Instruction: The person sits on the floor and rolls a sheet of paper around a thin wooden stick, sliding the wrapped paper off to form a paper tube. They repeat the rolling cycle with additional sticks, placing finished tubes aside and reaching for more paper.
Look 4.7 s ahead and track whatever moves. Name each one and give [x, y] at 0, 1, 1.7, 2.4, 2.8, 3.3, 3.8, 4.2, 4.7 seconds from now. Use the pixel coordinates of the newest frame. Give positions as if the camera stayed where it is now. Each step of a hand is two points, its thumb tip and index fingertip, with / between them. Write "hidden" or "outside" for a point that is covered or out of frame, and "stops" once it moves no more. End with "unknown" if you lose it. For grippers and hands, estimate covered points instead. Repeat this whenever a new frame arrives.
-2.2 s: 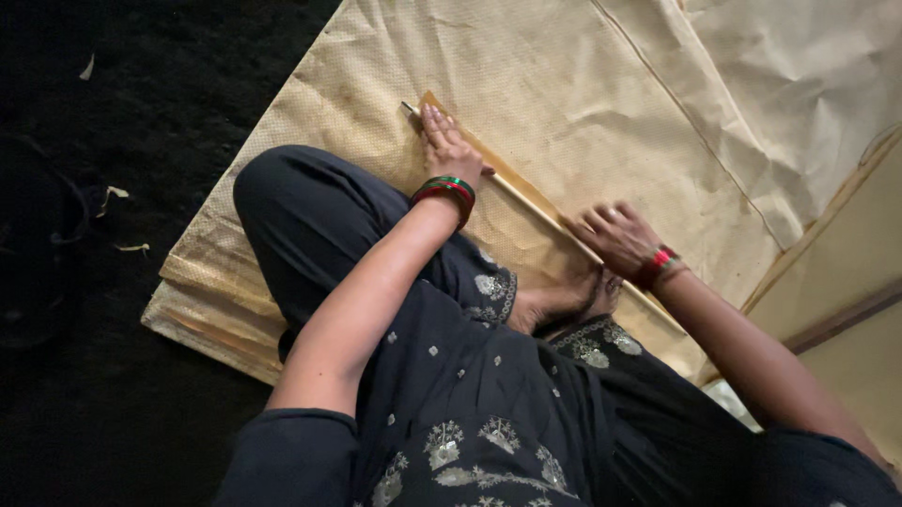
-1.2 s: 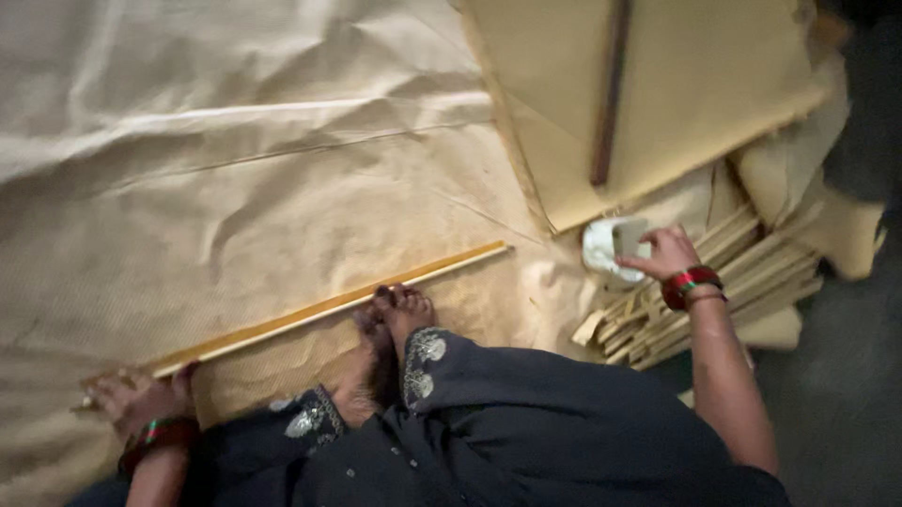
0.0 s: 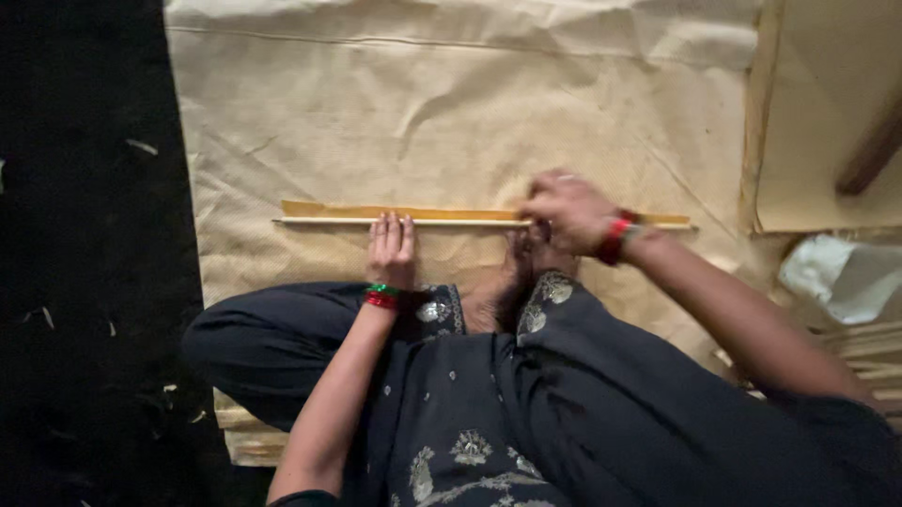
thin stick wrapped in tan paper: [483, 220] [475, 217] [468, 218] stops
right hand: [551, 224]/[532, 218] [532, 207]/[520, 213] [622, 208]/[586, 214] [657, 207]/[611, 212] [675, 209]/[633, 212] [718, 214]/[666, 214] [737, 219]/[690, 218] [652, 232]/[610, 220] [650, 221]/[611, 214]

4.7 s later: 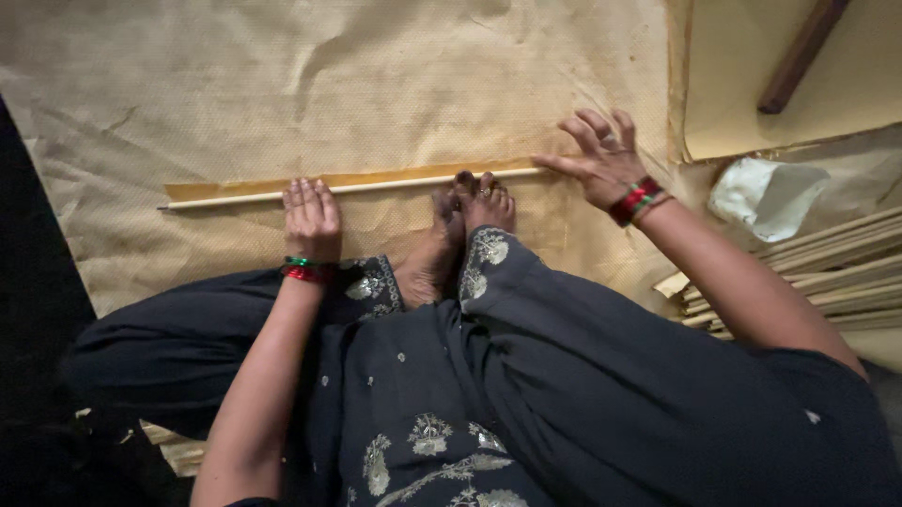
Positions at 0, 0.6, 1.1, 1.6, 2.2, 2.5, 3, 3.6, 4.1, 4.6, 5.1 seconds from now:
thin stick wrapped in tan paper: [392, 183] [397, 187] [408, 195] [420, 157] [421, 86] [414, 35] outside [392, 174] [374, 97] [397, 201] [378, 110]
left hand: [326, 198]/[317, 176] [333, 201]/[324, 180] [325, 180]/[264, 156] [311, 100]/[250, 64] [349, 27]/outside outside outside [353, 160]/[309, 122] [333, 94]/[300, 69] [338, 207]/[295, 172] [273, 34]/outside
right hand: [582, 162]/[543, 159] [545, 171]/[574, 135] [529, 173]/[564, 132] [479, 114]/[521, 65] [404, 41]/outside outside outside [508, 103]/[560, 68] [525, 85]/[569, 29] [511, 178]/[553, 140] [514, 23]/outside

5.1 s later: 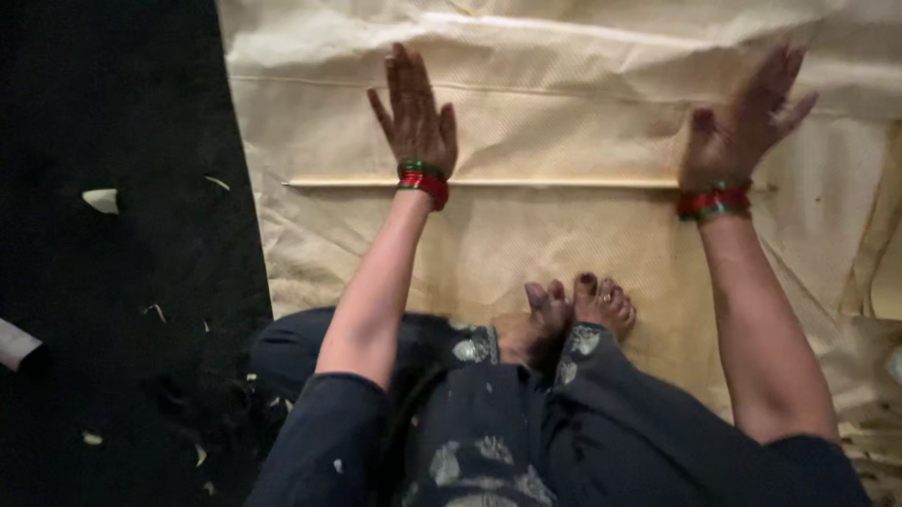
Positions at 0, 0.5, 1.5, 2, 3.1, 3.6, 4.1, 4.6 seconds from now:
thin stick wrapped in tan paper: [524, 184] [533, 252] [530, 236] [525, 203] [534, 222] [534, 231] [516, 219] [513, 224]
left hand: [444, 105]/[412, 59] [427, 237]/[402, 210] [427, 226]/[392, 192] [448, 142]/[412, 106] [423, 185]/[390, 154] [445, 225]/[406, 195] [487, 178]/[456, 136] [496, 221]/[467, 177]
right hand: [693, 118]/[773, 60] [666, 251]/[718, 215] [673, 258]/[723, 221] [683, 180]/[751, 134] [631, 177]/[691, 125] [654, 232]/[745, 192] [649, 198]/[704, 153] [645, 214]/[704, 166]

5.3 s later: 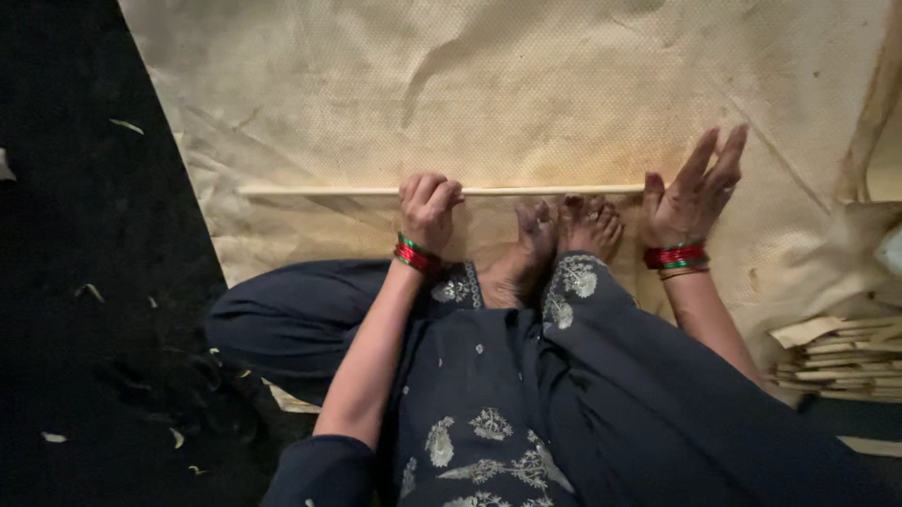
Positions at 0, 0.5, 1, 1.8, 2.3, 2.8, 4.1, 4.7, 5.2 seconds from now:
thin stick wrapped in tan paper: [482, 190] [473, 191] [467, 189] [466, 188] [462, 179] [497, 170] stops
left hand: [461, 195]/[456, 187] [496, 202]/[490, 180] [501, 194]/[502, 185] [494, 190]/[495, 186] [468, 183]/[462, 171] [486, 169]/[473, 166] stops
right hand: [647, 174]/[714, 132] [677, 185]/[751, 155] outside outside [563, 188]/[534, 180] [580, 179]/[529, 173] [573, 172]/[546, 166] [572, 181]/[517, 172] [581, 180]/[534, 170]

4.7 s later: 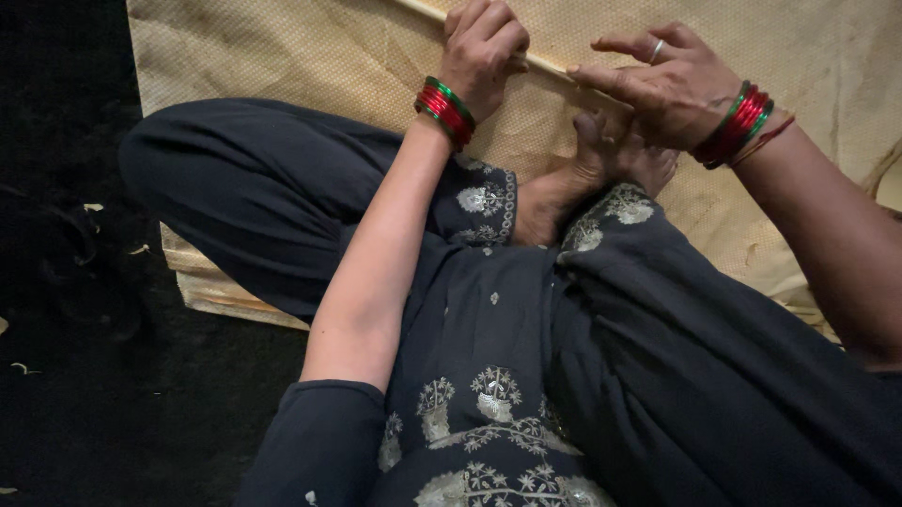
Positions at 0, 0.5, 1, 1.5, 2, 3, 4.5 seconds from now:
thin stick wrapped in tan paper: [547, 68] [549, 69] [545, 69] [551, 69] [548, 69] [548, 70] [473, 47]
left hand: [527, 60]/[519, 48] [526, 61]/[519, 49] [524, 63]/[515, 51] [523, 65]/[514, 51] [523, 65]/[513, 52] [520, 64]/[511, 49] [482, 52]/[479, 47]
right hand: [621, 106]/[570, 73] [629, 108]/[592, 77] [640, 127]/[676, 39] [598, 98]/[631, 7] [627, 120]/[634, 43] [637, 125]/[635, 93] [831, 258]/[846, 280]

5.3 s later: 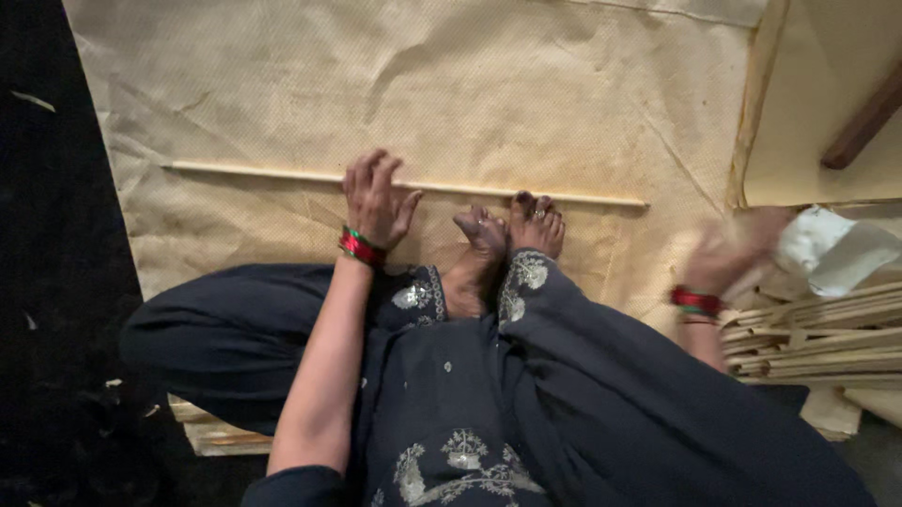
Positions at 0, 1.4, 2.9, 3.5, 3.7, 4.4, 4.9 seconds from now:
thin stick wrapped in tan paper: [406, 186] [425, 173] [439, 118] [409, 186] [411, 167] [418, 190] [431, 163]
left hand: [409, 188]/[391, 162] [348, 146]/[304, 104] [286, 48]/[207, 17] [452, 204]/[423, 161] [452, 154]/[426, 109] [400, 195]/[372, 180] [340, 125]/[295, 80]
right hand: [698, 223]/[757, 213] [566, 185]/[617, 143] [557, 25]/outside [561, 198]/[593, 158] [547, 169]/[591, 126] [544, 210]/[583, 167] [539, 124]/[580, 77]

